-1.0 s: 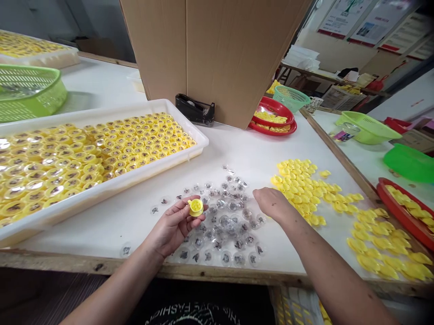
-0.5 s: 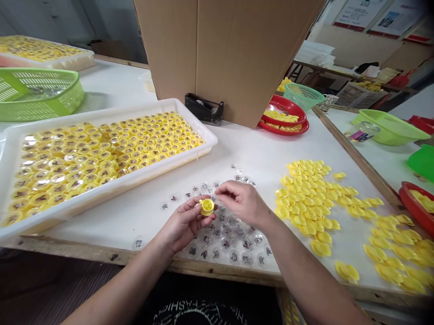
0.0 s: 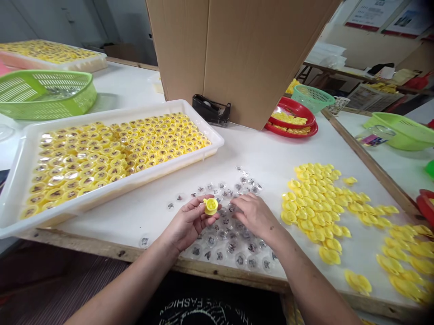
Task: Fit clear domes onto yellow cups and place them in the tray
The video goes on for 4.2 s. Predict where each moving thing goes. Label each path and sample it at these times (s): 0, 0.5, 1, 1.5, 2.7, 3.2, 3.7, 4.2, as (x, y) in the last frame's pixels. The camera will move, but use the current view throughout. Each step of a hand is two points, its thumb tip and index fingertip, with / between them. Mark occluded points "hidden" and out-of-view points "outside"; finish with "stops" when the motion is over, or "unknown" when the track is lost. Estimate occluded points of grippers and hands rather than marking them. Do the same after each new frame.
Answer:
clear plastic dome: hidden (225, 208) (221, 207) (221, 209) (215, 207) (217, 211) stops
left hand: (208, 205)/(212, 198) (210, 206)/(214, 199) (208, 208)/(214, 200) (213, 211)/(217, 202) (210, 210)/(211, 200) (212, 213)/(214, 203) (215, 217)/(215, 202) (217, 220)/(218, 201)
right hand: (235, 212)/(230, 205) (230, 212)/(225, 198) (227, 217)/(217, 200) (230, 215)/(215, 192) (218, 214)/(212, 202) (221, 215)/(211, 204) (220, 214)/(215, 203) (221, 213)/(216, 205)

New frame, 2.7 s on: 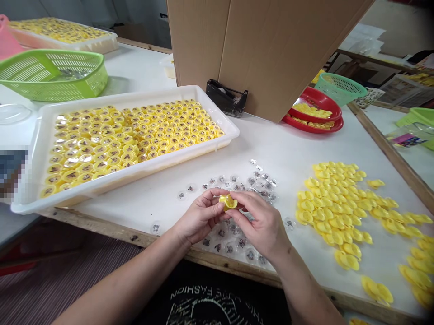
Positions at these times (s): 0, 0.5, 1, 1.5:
left hand: (225, 204)/(226, 194) (228, 208)/(229, 197) (231, 211)/(230, 196) (233, 214)/(233, 195)

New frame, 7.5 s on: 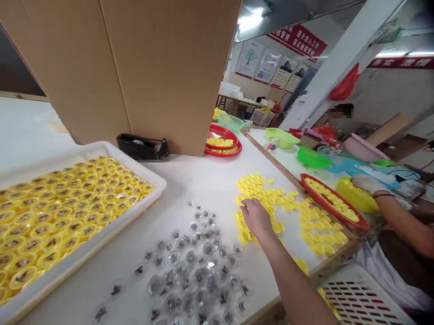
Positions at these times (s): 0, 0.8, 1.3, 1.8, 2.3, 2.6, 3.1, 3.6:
yellow plastic cup: hidden hidden (167, 258) (172, 255) (180, 264) (177, 269) (181, 264) (178, 264)
clear plastic dome: hidden hidden hidden (210, 241) (188, 260) (179, 267) (184, 263) (182, 263)

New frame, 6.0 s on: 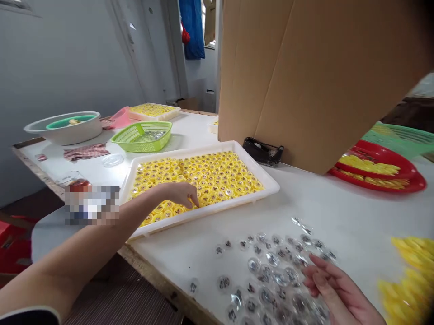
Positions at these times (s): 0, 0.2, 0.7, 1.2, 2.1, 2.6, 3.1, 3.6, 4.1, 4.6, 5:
yellow plastic cup: hidden hidden (400, 293) (355, 263) (278, 252) (281, 253) (282, 259) (288, 269) stops
clear plastic dome: hidden hidden hidden hidden (335, 256) (299, 249) (290, 262) (296, 272) stops
left hand: (189, 207)/(198, 208) (187, 206)/(195, 206) (266, 242)/(267, 236) (281, 257)/(281, 247) (285, 257)/(278, 251) (288, 263)/(283, 247) (286, 269)/(289, 252) (291, 274)/(298, 258) (290, 272)/(295, 257) (291, 277)/(292, 256) (292, 280)/(294, 261)
right hand: (315, 275)/(314, 259) (362, 283)/(358, 271) (404, 292)/(411, 293) (352, 262)/(359, 268) (337, 264)/(332, 254) (309, 257)/(300, 248) (294, 271)/(288, 257) (300, 282)/(290, 265) (296, 276)/(294, 257) (300, 282)/(296, 267) (295, 281)/(294, 265)

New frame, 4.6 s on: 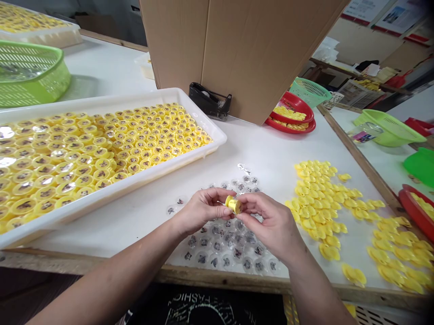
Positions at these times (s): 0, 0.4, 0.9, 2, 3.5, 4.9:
yellow plastic cup: (232, 205) (232, 205) (233, 207) (230, 204) (126, 166) hidden
clear plastic dome: (237, 207) (237, 207) (238, 207) (232, 208) (125, 165) hidden
left hand: (233, 213)/(235, 195) (234, 214)/(236, 199) (234, 218)/(235, 199) (236, 209)/(233, 200) (115, 167)/(131, 165) (285, 201)/(293, 197)

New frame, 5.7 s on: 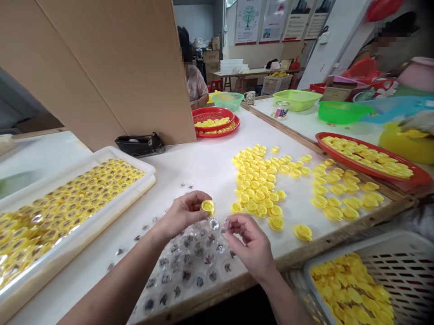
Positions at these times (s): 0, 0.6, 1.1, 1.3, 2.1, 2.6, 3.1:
yellow plastic cup: (207, 208) (165, 240) (164, 236) (164, 235) (167, 236) stops
clear plastic dome: (225, 226) (171, 235) (166, 231) (166, 232) (169, 235) stops
left hand: (212, 214)/(211, 203) (161, 251)/(168, 232) (159, 245)/(163, 230) (159, 238)/(165, 230) (161, 225)/(172, 226) stops
right hand: (228, 235)/(228, 221) (174, 245)/(168, 231) (175, 237)/(163, 226) (176, 237)/(159, 229) (167, 246)/(162, 228) (177, 238)/(157, 228) (173, 241)/(164, 231)

